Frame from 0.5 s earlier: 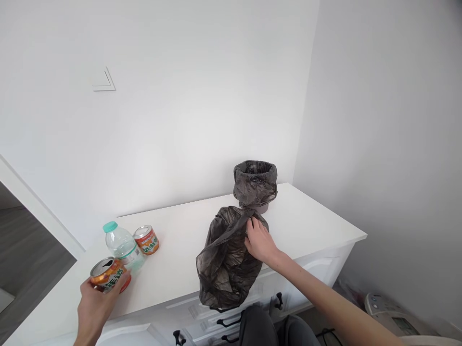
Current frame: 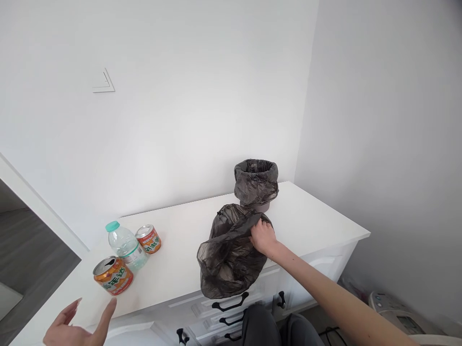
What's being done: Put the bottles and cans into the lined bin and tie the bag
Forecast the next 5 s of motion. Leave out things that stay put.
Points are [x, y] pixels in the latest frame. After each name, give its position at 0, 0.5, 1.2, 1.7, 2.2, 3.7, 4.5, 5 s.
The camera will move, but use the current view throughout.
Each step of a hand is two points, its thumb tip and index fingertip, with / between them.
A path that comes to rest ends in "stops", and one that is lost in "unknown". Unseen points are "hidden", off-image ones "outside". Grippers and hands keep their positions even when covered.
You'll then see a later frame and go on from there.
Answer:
clear plastic bottle with teal cap: hidden hidden [232, 276] [153, 250] [154, 237] stops
loose dark plastic bag: [231, 251] [231, 256] [237, 267] [228, 261] [228, 261] [228, 261] [233, 275] [231, 278]
left hand: [113, 295]/[84, 308] [203, 305]/[208, 294] [215, 265]/[209, 249] [166, 246]/[149, 245] [168, 277]/[145, 271] [172, 262]/[167, 263] [207, 274]/[214, 257] [226, 223]/[221, 222]
right hand: [253, 236]/[255, 230] [251, 231]/[253, 231] [252, 263]/[244, 240] [252, 249]/[248, 239] [253, 248]/[249, 239] [255, 249]/[251, 241] [267, 253]/[267, 245] [285, 260]/[273, 241]

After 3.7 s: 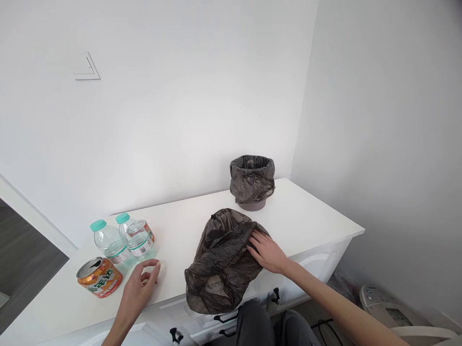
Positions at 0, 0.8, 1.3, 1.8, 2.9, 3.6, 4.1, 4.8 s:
loose dark plastic bag: [222, 260] [226, 278] [225, 279] [226, 267] [213, 258] [211, 260] [215, 254] [227, 254]
left hand: [162, 264]/[158, 264] [197, 279]/[206, 260] [220, 222]/[216, 220] [228, 201]/[221, 203] [167, 226]/[160, 218] [187, 264]/[192, 246] [179, 299]/[189, 271] [196, 273]/[206, 253]
right hand: [250, 248]/[246, 240] [263, 254]/[262, 245] [280, 259]/[268, 240] [264, 240]/[273, 215] [240, 234]/[238, 214] [224, 322]/[209, 262] [258, 280]/[240, 273] [223, 249]/[224, 233]

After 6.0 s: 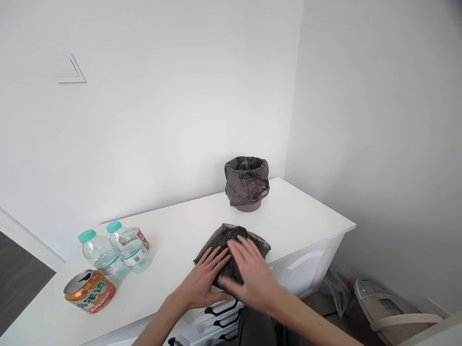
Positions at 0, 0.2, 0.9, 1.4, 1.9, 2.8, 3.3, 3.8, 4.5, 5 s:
loose dark plastic bag: [232, 252] [235, 254] [231, 251] [231, 251] [237, 249] [273, 223] stops
small mauve waste bin: [247, 185] [247, 185] [247, 185] [247, 185] [247, 185] [247, 185] [241, 187] [228, 202] [216, 222] [216, 222]
translucent dark bin liner: [247, 180] [247, 180] [247, 180] [247, 180] [247, 180] [247, 180] [240, 181] [226, 197] [218, 215] [218, 215]
left hand: [229, 299]/[233, 254] [226, 298]/[230, 256] [225, 253]/[230, 237] [221, 257]/[226, 240] [197, 263]/[199, 247] [198, 262]/[200, 247] [196, 263]/[198, 248] [195, 262]/[198, 248] [183, 291]/[186, 271] [116, 239]/[110, 230]
right hand: [228, 277]/[230, 241] [245, 292]/[232, 265] [235, 247]/[230, 235] [240, 246]/[237, 235] [256, 239]/[255, 232] [258, 225]/[260, 215] [244, 182]/[243, 172] [229, 193]/[231, 192] [260, 231]/[253, 226] [266, 234]/[264, 238]

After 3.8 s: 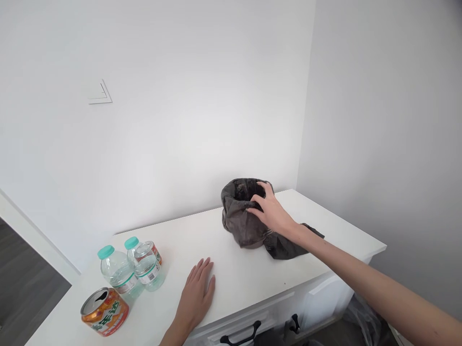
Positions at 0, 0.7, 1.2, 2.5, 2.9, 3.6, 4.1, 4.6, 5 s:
clear plastic bottle with teal cap: [145, 265] [145, 265] [145, 265] [223, 213] [222, 212] hidden hidden hidden hidden
small mauve waste bin: [246, 215] [233, 236] stops
translucent dark bin liner: [245, 210] [241, 233] [241, 233] [241, 233] [241, 233] [237, 219] stops
left hand: [213, 280]/[214, 263] [202, 313]/[204, 289] [141, 256]/[134, 246] [233, 203]/[227, 196] [238, 215]/[233, 213] [220, 200]/[215, 193] [207, 199]/[208, 219] [180, 225]/[170, 210] [117, 253]/[111, 249]
right hand: [249, 207]/[250, 206] [282, 249]/[273, 242] [288, 252]/[286, 256] [287, 253]/[284, 257] stops

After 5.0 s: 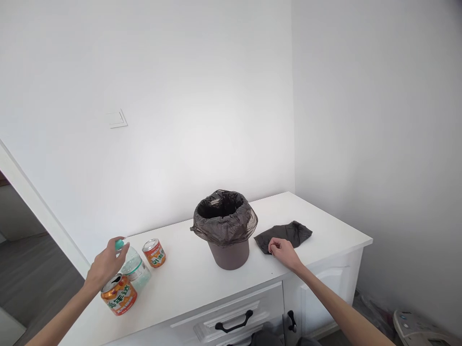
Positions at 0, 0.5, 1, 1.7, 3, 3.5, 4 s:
clear plastic bottle with teal cap: [133, 266] [158, 184] [223, 214] stops
orange soda can: [154, 253] [154, 253] [154, 253] [161, 253] [219, 206] stops
orange soda can: [119, 294] [119, 294] [119, 294] [119, 294] [125, 291] [217, 184] [227, 201]
left hand: [131, 242]/[127, 240] [149, 184]/[137, 173] [196, 197]/[196, 193] [164, 238]/[161, 235] [130, 276]/[128, 268] [212, 180]/[208, 171] [213, 184]/[217, 187]

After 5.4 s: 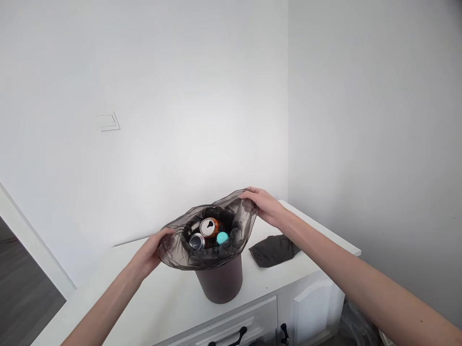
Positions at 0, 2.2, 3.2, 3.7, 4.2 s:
clear plastic bottle with teal cap: [221, 240] [217, 214] [212, 205] [215, 280] outside
clear plastic bottle with teal cap: hidden [206, 226] [195, 217] [168, 291] outside
orange soda can: [210, 228] [212, 205] [207, 199] [217, 206] [264, 291]
translucent dark bin liner: [209, 234] [208, 195] [194, 179] [187, 196] [242, 291]
right hand: [238, 197]/[244, 196] [237, 164]/[245, 167] [235, 135]/[243, 136] [268, 88]/[277, 82] [308, 188]/[300, 186]

